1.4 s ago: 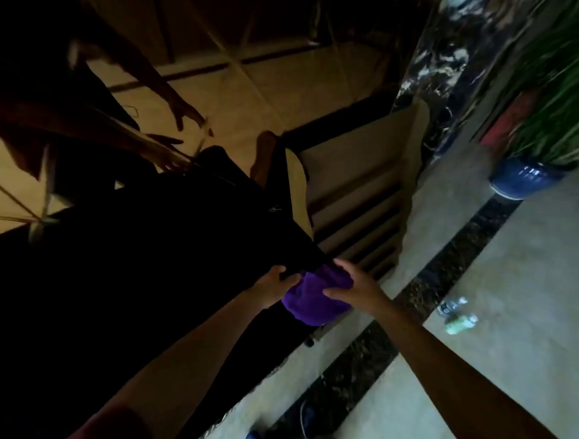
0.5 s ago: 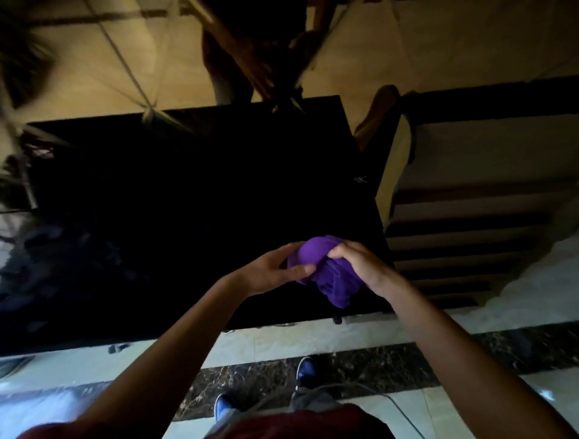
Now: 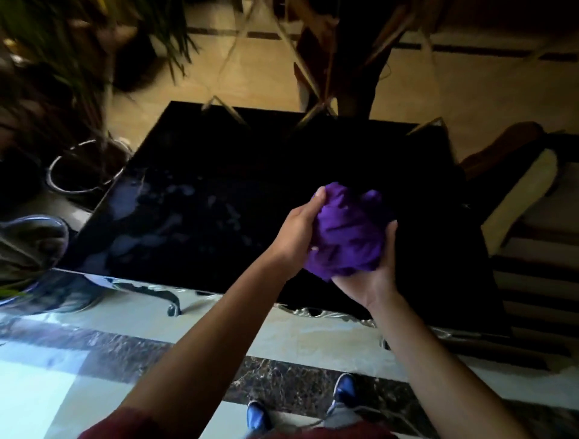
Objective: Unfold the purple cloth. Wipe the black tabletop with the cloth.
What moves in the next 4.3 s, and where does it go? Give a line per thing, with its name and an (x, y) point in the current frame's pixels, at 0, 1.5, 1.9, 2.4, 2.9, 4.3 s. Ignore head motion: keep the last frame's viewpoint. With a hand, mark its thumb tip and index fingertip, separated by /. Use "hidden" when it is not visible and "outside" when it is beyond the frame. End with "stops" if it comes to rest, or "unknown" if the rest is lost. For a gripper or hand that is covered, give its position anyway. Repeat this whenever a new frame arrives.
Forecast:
purple cloth: (346, 232) (232, 187) (139, 177) (137, 200) (247, 206) (92, 246)
left hand: (326, 191)/(346, 208) (75, 239)/(74, 242) (84, 232)/(81, 243) (86, 232)/(84, 243) (83, 233)/(78, 240) (77, 238)/(76, 244)
right hand: (382, 219)/(334, 214) (208, 185)/(227, 212) (110, 184)/(140, 180) (124, 219)/(135, 203) (231, 221)/(248, 205) (64, 269)/(75, 245)

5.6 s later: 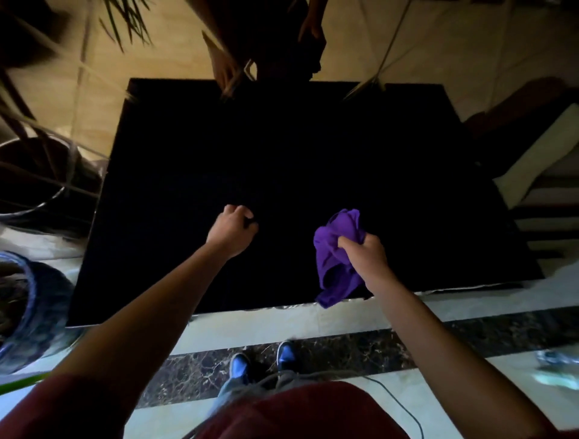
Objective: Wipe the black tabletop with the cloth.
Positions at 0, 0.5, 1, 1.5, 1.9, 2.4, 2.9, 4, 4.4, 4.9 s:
purple cloth: (337, 256) (444, 224) (466, 195) (426, 190) (339, 196) (342, 237) (452, 221) (325, 267) (374, 280) (480, 272)
left hand: (254, 225)/(249, 216) (253, 230)/(245, 221) (274, 230)/(250, 220) (279, 231)/(249, 219) (288, 240)/(250, 219) (289, 238)/(250, 219) (288, 240)/(250, 220) (287, 241)/(251, 223) (288, 241)/(253, 224) (432, 256)/(417, 280)
right hand: (338, 241)/(343, 249) (448, 214)/(452, 228) (453, 198)/(465, 203) (400, 195)/(413, 188) (320, 214)/(326, 205) (337, 265)/(334, 249) (442, 242)/(452, 226) (316, 301)/(315, 277) (374, 325)/(362, 286) (490, 278)/(488, 249)

